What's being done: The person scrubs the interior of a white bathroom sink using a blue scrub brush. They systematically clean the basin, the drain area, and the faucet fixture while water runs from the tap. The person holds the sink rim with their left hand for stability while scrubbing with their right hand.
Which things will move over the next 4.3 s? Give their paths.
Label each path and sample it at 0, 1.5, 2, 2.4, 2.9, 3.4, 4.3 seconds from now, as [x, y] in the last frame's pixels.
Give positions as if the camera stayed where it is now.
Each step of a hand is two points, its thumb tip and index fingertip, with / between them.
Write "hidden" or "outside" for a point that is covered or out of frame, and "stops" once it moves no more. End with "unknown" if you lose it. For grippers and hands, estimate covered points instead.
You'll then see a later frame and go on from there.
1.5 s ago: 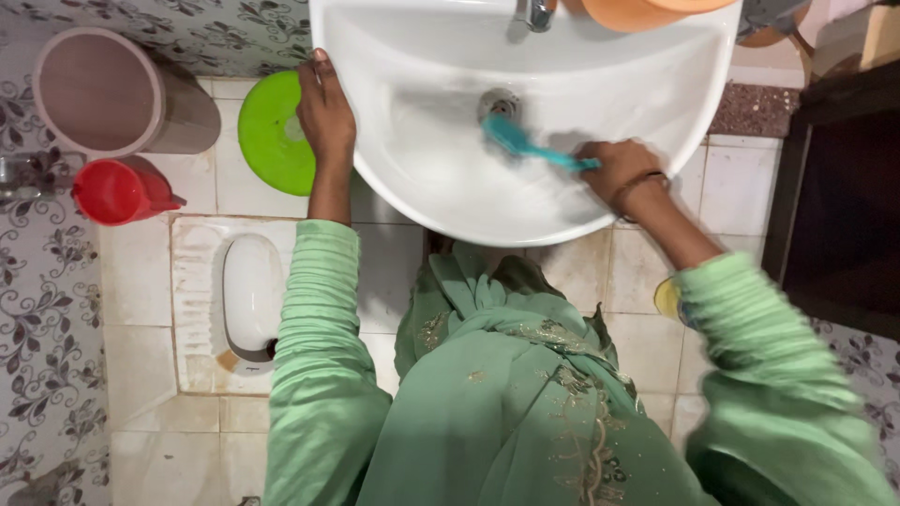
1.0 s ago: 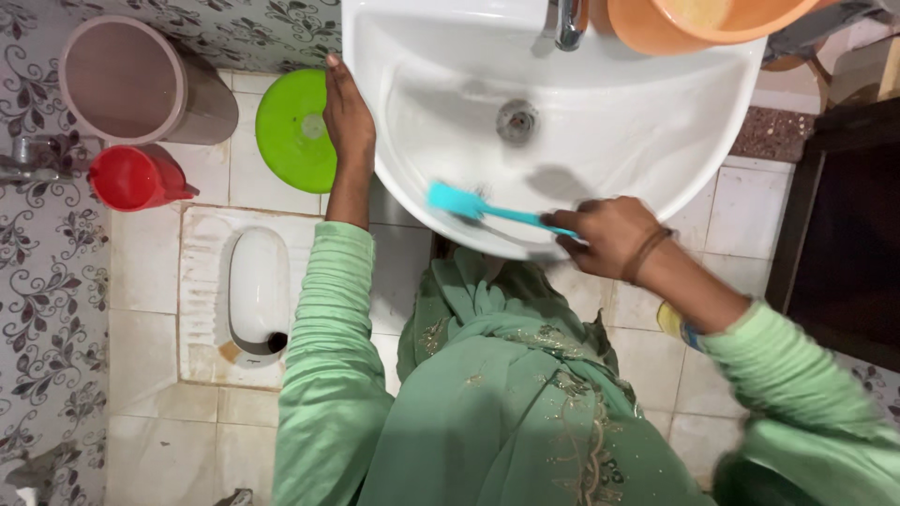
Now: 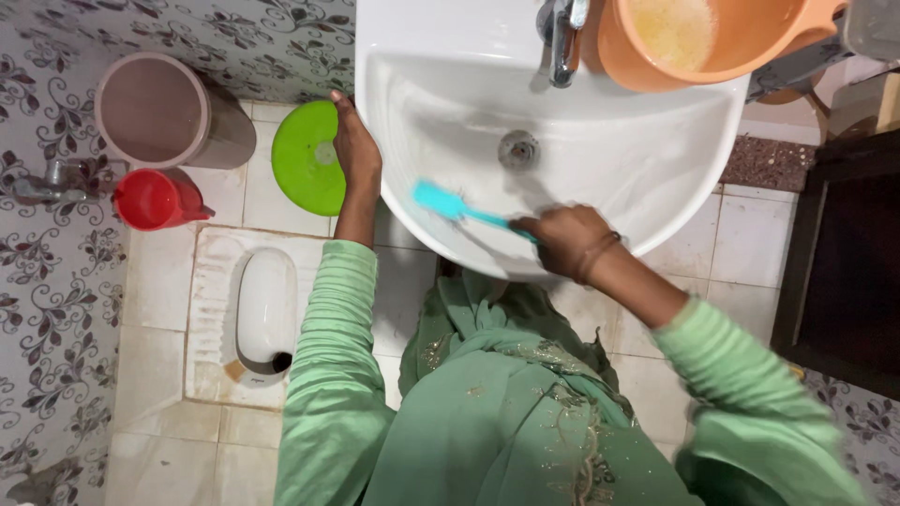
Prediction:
turquoise scrub brush: [478, 215] [559, 207] [544, 203] [526, 170] [484, 149] [531, 158] [541, 214]
left hand: [336, 94]/[352, 97] [360, 85]/[357, 97] stops
right hand: [546, 239]/[512, 224] [593, 236]/[582, 229] [579, 231]/[567, 227] [548, 201]/[544, 200] [526, 192]/[510, 169] [557, 175]/[549, 169] [571, 245]/[560, 236]

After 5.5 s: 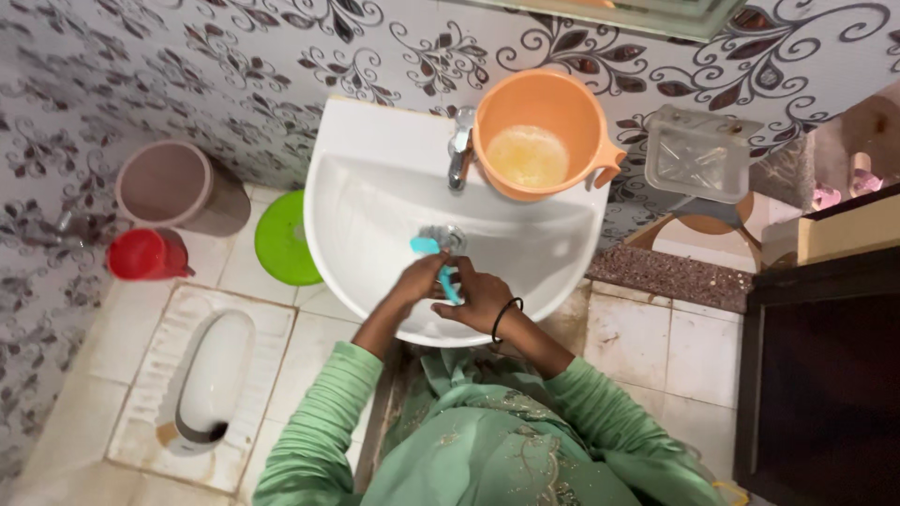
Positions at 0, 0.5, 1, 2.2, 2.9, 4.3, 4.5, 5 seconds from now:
turquoise scrub brush: [443, 273] [390, 237] [386, 250] [455, 334] [353, 246] [443, 333] [382, 287] [479, 321]
left hand: [448, 255]/[456, 262] [384, 260]/[382, 253] [386, 284]/[386, 269] [428, 384]/[417, 363] [346, 281]/[343, 266] [418, 379]/[426, 347] [380, 323]/[368, 310] [444, 358]/[454, 326]
right hand: [437, 310]/[454, 264] [532, 274]/[528, 267] [538, 271]/[534, 265] stops

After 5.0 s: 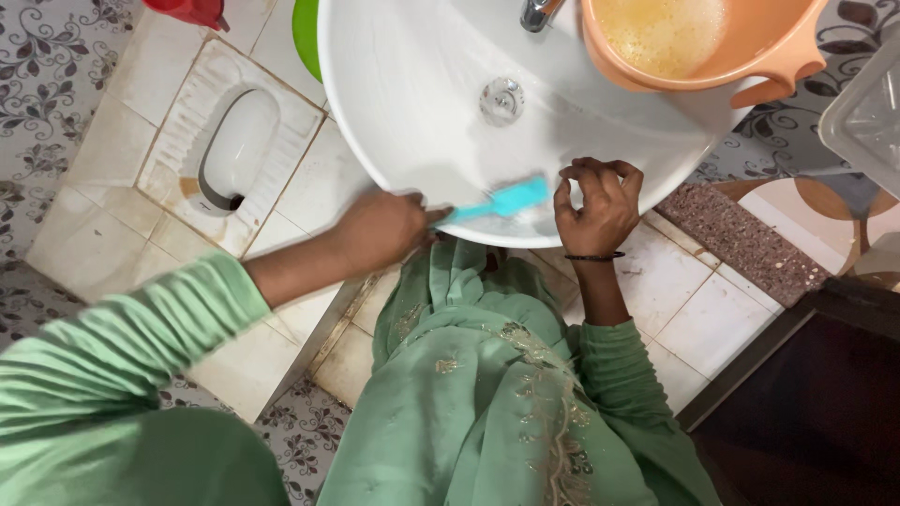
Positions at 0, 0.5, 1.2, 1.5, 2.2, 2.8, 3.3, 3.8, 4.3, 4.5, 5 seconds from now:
turquoise scrub brush: [471, 212] [502, 197] [507, 201] [395, 35] [465, 62] [539, 121] [466, 66] outside outside [506, 99] [524, 114]
left hand: [415, 237]/[440, 206] [462, 220]/[477, 195] [464, 226]/[484, 198] [375, 70]/[376, 54] [435, 66]/[443, 68] [486, 130]/[518, 120] [440, 75]/[440, 75] [362, 12]/[363, 5] [344, 6]/outside [472, 108]/[472, 106] [481, 119]/[481, 120]

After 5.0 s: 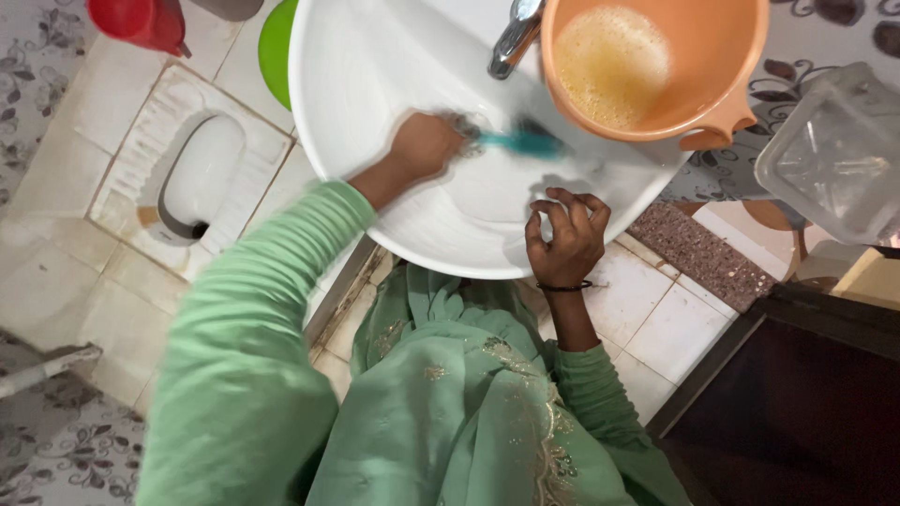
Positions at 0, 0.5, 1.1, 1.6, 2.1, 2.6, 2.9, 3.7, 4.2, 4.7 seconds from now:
turquoise scrub brush: [492, 139] [429, 103] [485, 145] [420, 118] [380, 105] [357, 121] [447, 227] [343, 31] [323, 21] [341, 93]
left hand: [451, 145]/[451, 145] [396, 121]/[414, 109] [456, 160]/[451, 161] [396, 140]/[409, 120] [361, 129]/[369, 105] [342, 163]/[355, 138] [408, 246]/[423, 224] [318, 65]/[318, 44] [287, 55]/[288, 37] [333, 103]/[313, 104]

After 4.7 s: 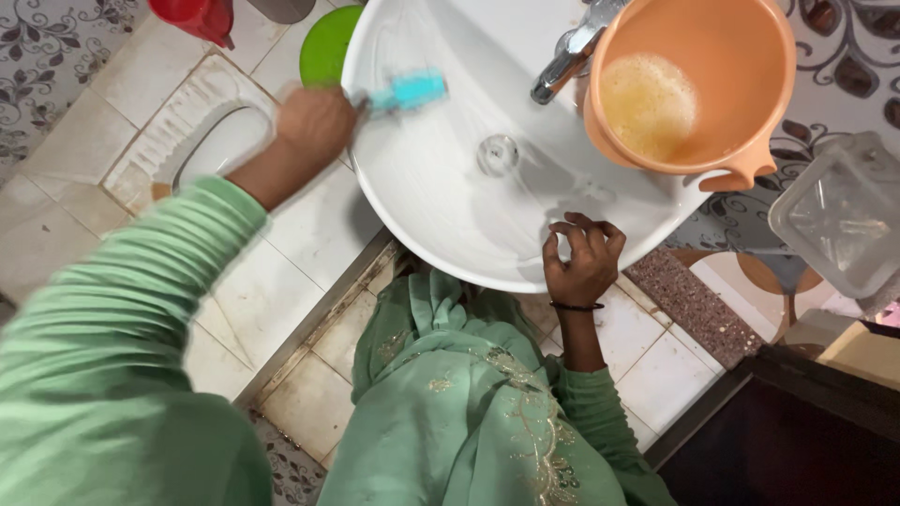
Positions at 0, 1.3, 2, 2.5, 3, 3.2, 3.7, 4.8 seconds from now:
turquoise scrub brush: [377, 101] outside [406, 8] [389, 32] [499, 163] [426, 141] [458, 187] [464, 233]
left hand: [369, 109]/[349, 108] [360, 14]/[359, 8] [372, 20]/[367, 22] [357, 34]/[356, 29] [469, 176]/[480, 162] [414, 146]/[397, 151] [426, 201]/[431, 190] [433, 240]/[445, 226]

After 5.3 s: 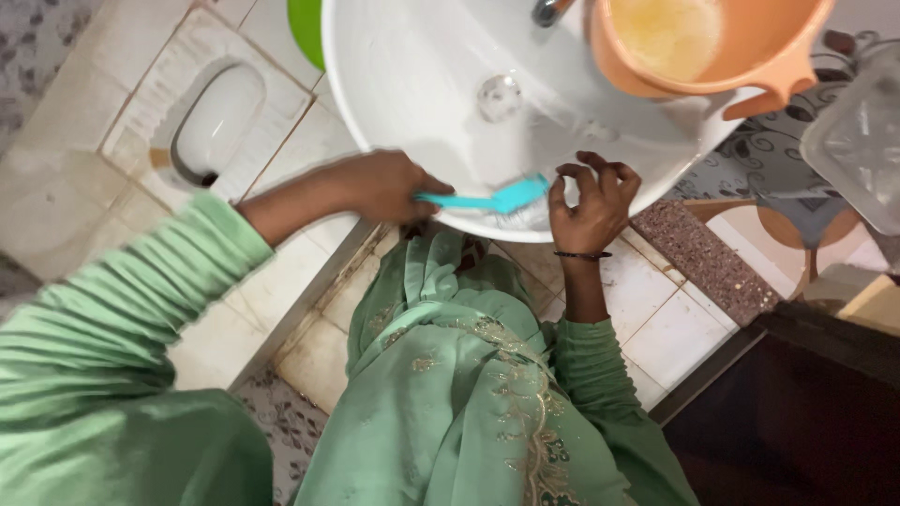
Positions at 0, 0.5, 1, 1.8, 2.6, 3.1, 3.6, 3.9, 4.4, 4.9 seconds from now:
turquoise scrub brush: [471, 202] [457, 198] [396, 120] [460, 173] [410, 118] [389, 48] [391, 5] [397, 130] [517, 107] [497, 64]
left hand: [430, 213]/[449, 194] [427, 221]/[434, 197] [371, 155]/[372, 139] [476, 231]/[477, 199] outside outside outside outside outside outside
right hand: [564, 181]/[564, 171] [559, 180]/[560, 170] [567, 177]/[569, 167] [470, 194]/[467, 165] [452, 163]/[431, 135] [418, 98]/[409, 65] [417, 66]/[416, 32] [441, 167]/[421, 134] [525, 142]/[531, 127] [510, 98]/[505, 79]

